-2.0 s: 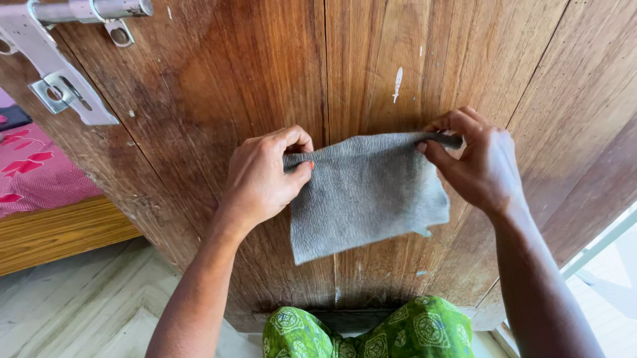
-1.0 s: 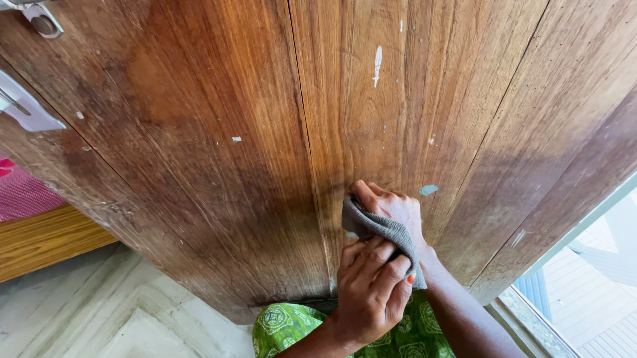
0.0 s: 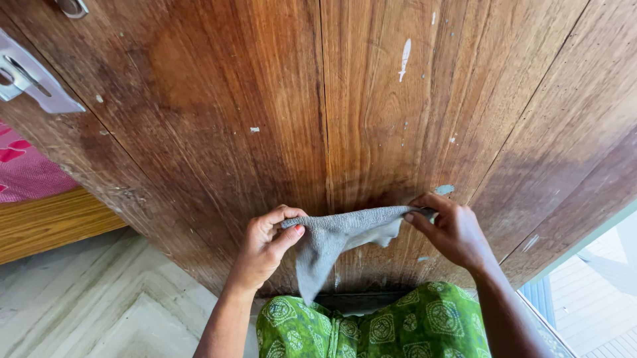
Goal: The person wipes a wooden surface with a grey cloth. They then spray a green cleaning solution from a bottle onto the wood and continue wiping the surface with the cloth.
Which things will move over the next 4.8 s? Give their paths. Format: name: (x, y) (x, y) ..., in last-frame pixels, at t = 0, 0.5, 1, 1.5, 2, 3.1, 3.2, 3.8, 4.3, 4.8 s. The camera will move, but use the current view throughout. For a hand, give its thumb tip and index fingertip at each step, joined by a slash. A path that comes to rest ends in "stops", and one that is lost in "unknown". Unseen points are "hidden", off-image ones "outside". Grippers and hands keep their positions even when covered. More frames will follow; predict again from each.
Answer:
grey cloth: (346, 232) (361, 221) (363, 217) (369, 221) (369, 197) (347, 123) (345, 111) (361, 146) (362, 156) (364, 148)
left hand: (304, 229)/(308, 223) (298, 213)/(290, 213) (302, 224)/(300, 228) (304, 212)/(298, 201) (308, 189)/(302, 177) (346, 135)/(316, 95) (346, 121)/(314, 78) (356, 159)/(323, 120) (353, 170)/(329, 131) (363, 159)/(341, 125)
right hand: (410, 218)/(412, 214) (424, 198)/(424, 189) (429, 224)/(433, 219) (431, 200)/(433, 192) (447, 172)/(446, 165) (355, 136)/(362, 100) (356, 126)/(362, 88) (391, 164)/(383, 147) (388, 162)/(393, 134) (367, 165)/(384, 130)

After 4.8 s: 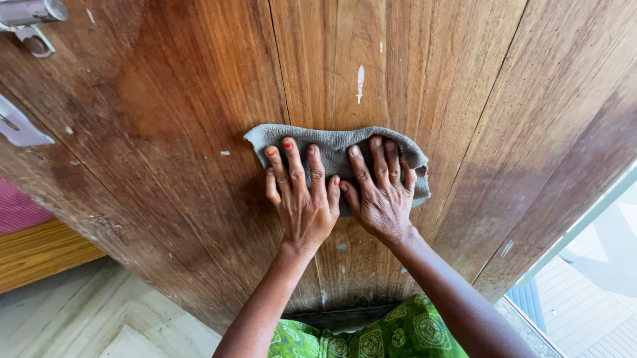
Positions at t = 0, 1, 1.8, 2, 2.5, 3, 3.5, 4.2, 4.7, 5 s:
grey cloth: (336, 164) (547, 22) (471, 93) (413, 59) (256, 79) (331, 53) (178, 117) (310, 149) (294, 157) (291, 159)
left hand: (335, 175)/(311, 144) (540, 14)/outside (450, 113)/(452, 60) (382, 87)/(377, 29) (237, 88)/(204, 43) (330, 67)/(292, 11) (170, 150)/(117, 113) (283, 165)/(264, 134) (255, 183)/(213, 132) (231, 183)/(227, 174)
right hand: (342, 180)/(354, 146) (563, 21)/outside (453, 119)/(494, 81) (395, 82)/(434, 26) (261, 104)/(264, 39) (340, 75)/(353, 11) (173, 151)/(150, 99) (303, 169)/(302, 135) (284, 159)/(300, 119) (280, 163)/(294, 121)

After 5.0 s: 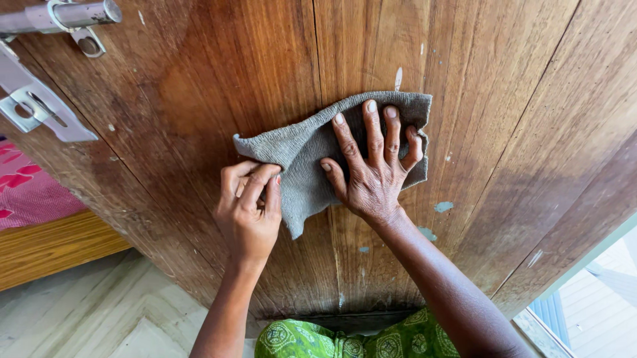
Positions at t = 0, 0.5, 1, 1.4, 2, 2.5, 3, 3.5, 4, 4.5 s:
grey cloth: (333, 154) (343, 151) (314, 130) (228, 135) (375, 195) (389, 206) (399, 77) (356, 240) (327, 189) (301, 166)
left hand: (275, 175)/(273, 166) (349, 181)/(325, 144) (321, 163)/(283, 115) (222, 166)/(181, 132) (377, 217)/(356, 189) (384, 222)/(376, 197) (377, 113)/(367, 69) (350, 260)/(335, 234) (317, 202)/(296, 177) (296, 188)/(262, 155)
right hand: (320, 158)/(338, 117) (327, 150)/(337, 114) (297, 139)/(305, 96) (222, 157)/(210, 117) (376, 213)/(387, 187) (385, 227)/(402, 199) (394, 100)/(426, 46) (356, 259)/(364, 232) (339, 205)/(332, 174) (309, 188)/(307, 153)

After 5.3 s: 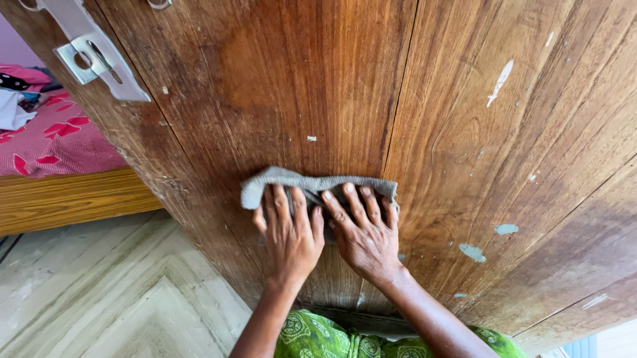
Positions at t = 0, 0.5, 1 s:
grey cloth: (318, 201) (326, 187) (438, 229)
left hand: (319, 208)/(295, 185) (328, 202)/(309, 170) (431, 246)/(437, 216)
right hand: (333, 224)/(326, 194) (346, 211)/(337, 183) (438, 249)/(454, 228)

